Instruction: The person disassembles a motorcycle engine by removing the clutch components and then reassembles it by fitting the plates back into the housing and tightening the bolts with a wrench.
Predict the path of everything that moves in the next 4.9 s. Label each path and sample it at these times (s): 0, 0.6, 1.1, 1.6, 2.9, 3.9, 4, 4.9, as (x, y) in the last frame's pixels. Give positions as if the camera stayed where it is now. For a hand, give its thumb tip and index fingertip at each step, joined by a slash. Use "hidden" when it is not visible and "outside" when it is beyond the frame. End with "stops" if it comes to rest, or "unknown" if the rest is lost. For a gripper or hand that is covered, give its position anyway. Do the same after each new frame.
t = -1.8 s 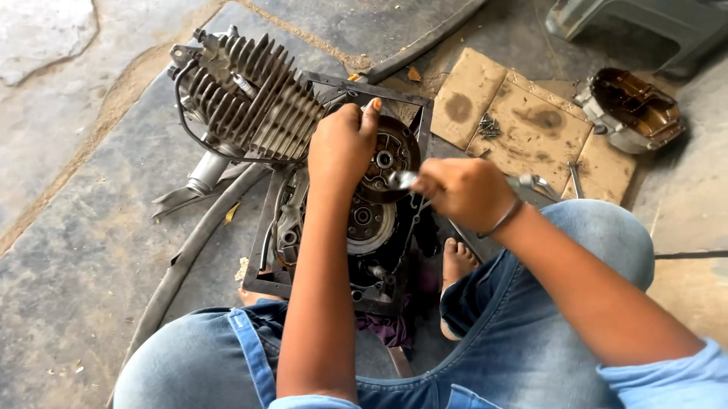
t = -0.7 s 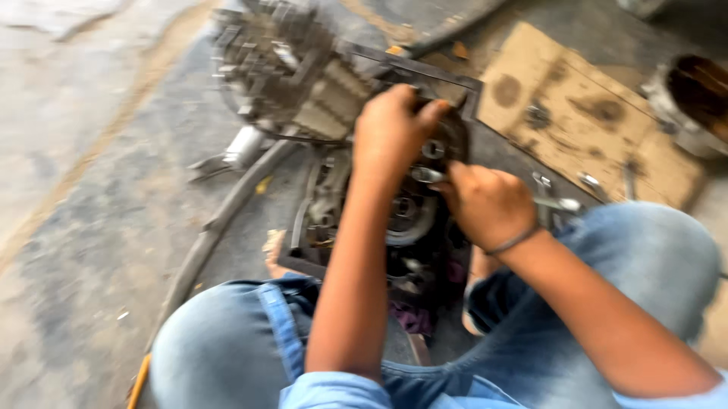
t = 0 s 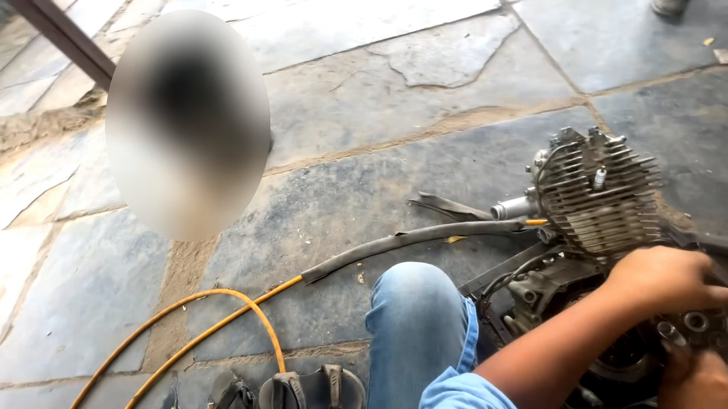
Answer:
silver ring spanner: (678, 343) (681, 346) (688, 356) (687, 358) (688, 361) (684, 390) (700, 406) outside
left hand: outside/(703, 284) outside/(690, 285) outside/(694, 290) outside/(693, 290) outside/(698, 289) outside/(700, 305) outside/(708, 307) outside/(700, 320)
right hand: (676, 358)/(687, 376) (667, 345)/(687, 357) (671, 345)/(682, 345) (665, 352)/(694, 362) (663, 361)/(704, 377) (671, 388)/outside (673, 398)/outside outside

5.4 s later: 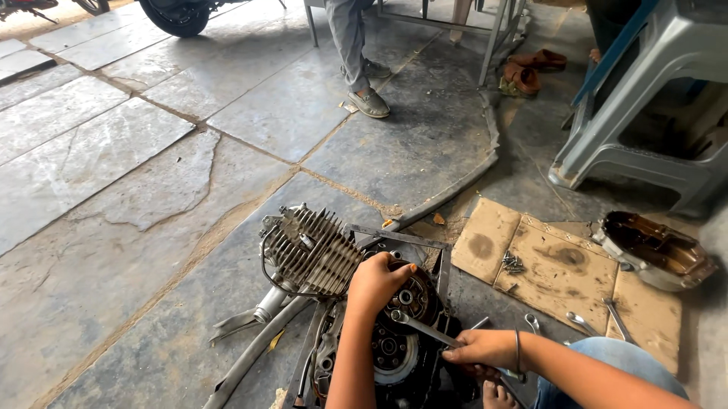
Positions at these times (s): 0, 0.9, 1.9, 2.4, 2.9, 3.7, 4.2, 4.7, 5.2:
silver ring spanner: (439, 335) (442, 309) (431, 305) (426, 313) (431, 309) (432, 305) (432, 303) (429, 312) (433, 304)
left hand: (415, 267)/(394, 270) (403, 253)/(382, 259) (397, 250)/(377, 263) (400, 256)/(380, 265) (407, 253)/(388, 260) (396, 253)/(377, 261) (400, 247)/(381, 259) (401, 246)/(382, 256) (401, 252)/(383, 258)
right hand: (447, 353)/(481, 367) (446, 326)/(456, 320) (438, 311)/(461, 311) (437, 321)/(458, 322) (443, 314)/(456, 310) (435, 322)/(439, 325) (443, 307)/(454, 308) (438, 314)/(458, 315) (444, 305)/(464, 302)

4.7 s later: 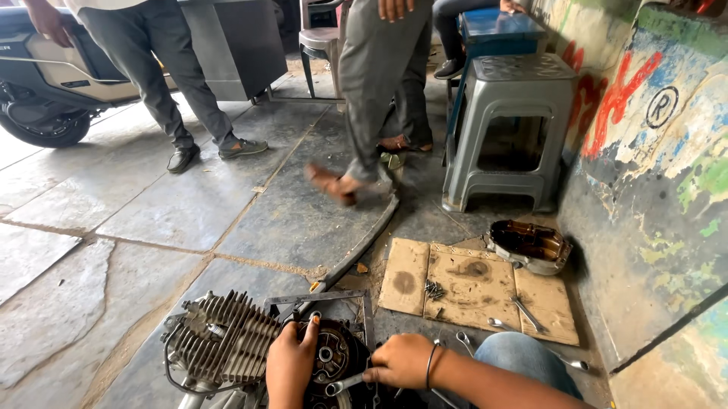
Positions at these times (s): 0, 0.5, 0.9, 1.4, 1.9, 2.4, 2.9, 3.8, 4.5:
silver ring spanner: (356, 379) (357, 370) (358, 382) (361, 380) (375, 369) (377, 363) (373, 367) (380, 388) outside
left hand: (315, 320)/(301, 336) (314, 326)/(300, 338) (317, 329)/(305, 340) (322, 334)/(311, 341) (330, 333)/(313, 344) (333, 337)/(317, 347) (317, 323)/(318, 338) (329, 331)/(321, 336) (325, 334)/(322, 347)
right hand: (364, 379)/(386, 373) (365, 368)/(386, 358) (364, 376)/(388, 367) (369, 375)/(390, 367) (383, 365)/(402, 353) (385, 362)/(400, 351) (380, 365)/(398, 358) (385, 403)/(400, 394) outside

